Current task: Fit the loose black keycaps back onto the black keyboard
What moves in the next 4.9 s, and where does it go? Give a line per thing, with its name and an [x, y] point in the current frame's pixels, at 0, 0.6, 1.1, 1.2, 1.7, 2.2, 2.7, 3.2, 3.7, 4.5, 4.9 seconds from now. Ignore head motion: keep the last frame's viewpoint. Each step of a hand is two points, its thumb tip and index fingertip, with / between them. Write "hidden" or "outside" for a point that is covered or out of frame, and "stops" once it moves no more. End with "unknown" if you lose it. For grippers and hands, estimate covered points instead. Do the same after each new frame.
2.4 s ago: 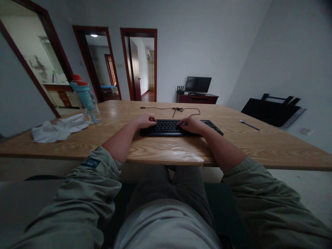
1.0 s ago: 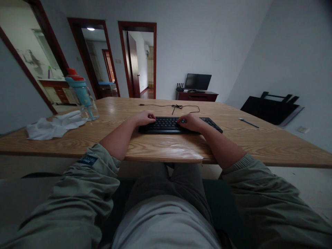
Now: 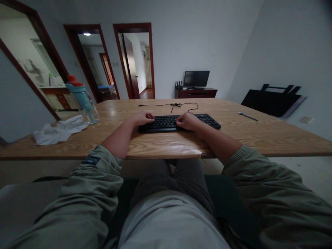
black keycap: hidden hidden hidden hidden [166, 116] [167, 116] [167, 115] [178, 122] [176, 122] hidden hidden
left hand: [155, 121]/[154, 121] [155, 122]/[155, 122] [154, 123]/[155, 122] [154, 123]/[155, 122] [167, 118]/[164, 116] [166, 117]/[163, 114] [167, 117]/[163, 114] [158, 116]/[158, 112] stops
right hand: [177, 123]/[176, 124] [179, 121]/[177, 122] [178, 122]/[176, 124] [177, 122]/[176, 123] [167, 121]/[167, 119] [168, 119]/[166, 116] [168, 119]/[166, 115] [179, 124]/[177, 123] [178, 124]/[176, 124] stops

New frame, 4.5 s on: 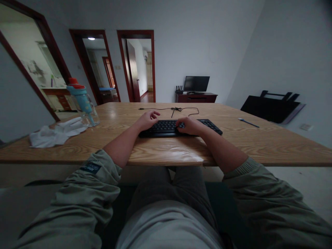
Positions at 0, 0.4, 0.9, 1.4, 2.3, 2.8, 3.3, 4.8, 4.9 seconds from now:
smartphone: hidden hidden hidden hidden [90, 210] [90, 206] [91, 202] [83, 219] [83, 219]
left hand: [157, 121]/[159, 117] [157, 121]/[159, 117] [157, 121]/[159, 118] [157, 124]/[160, 119] [92, 212]/[82, 212] [92, 210]/[81, 205] [97, 202]/[86, 198] [112, 192]/[110, 185] [112, 192]/[110, 185]
right hand: [180, 129]/[176, 127] [179, 129]/[175, 129] [179, 131]/[176, 130] [187, 135]/[181, 132] [197, 200]/[198, 188] stops

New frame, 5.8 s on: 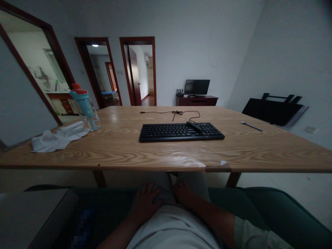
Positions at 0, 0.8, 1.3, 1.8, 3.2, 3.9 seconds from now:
black keyboard: [181, 132] [181, 132] [181, 132] [181, 132] [189, 134] [191, 133]
black cleaning brush: [195, 127] [195, 127] [195, 127] [195, 127] [195, 127] [203, 126]
left hand: [161, 203]/[160, 190] [156, 205]/[160, 193] [158, 203]/[158, 199] [161, 213]/[166, 207] [157, 125]/[153, 130] [147, 124]/[146, 124]

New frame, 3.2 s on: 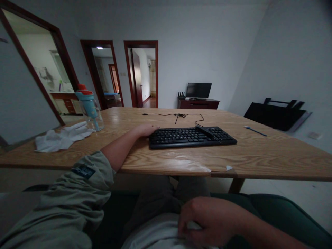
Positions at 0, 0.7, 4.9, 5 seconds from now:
black cleaning brush: [204, 131] [207, 129] [218, 126] [218, 126]
left hand: [160, 127]/[155, 132] [150, 126]/[149, 125] [111, 211]/[107, 203] [111, 211]/[107, 204]
right hand: [194, 241]/[182, 241] [202, 129]/[203, 128] [215, 129]/[217, 129] [215, 129]/[217, 129]

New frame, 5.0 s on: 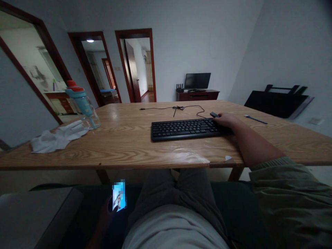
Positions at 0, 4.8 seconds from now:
left hand: [117, 204]/[112, 197] [123, 188]/[110, 188]

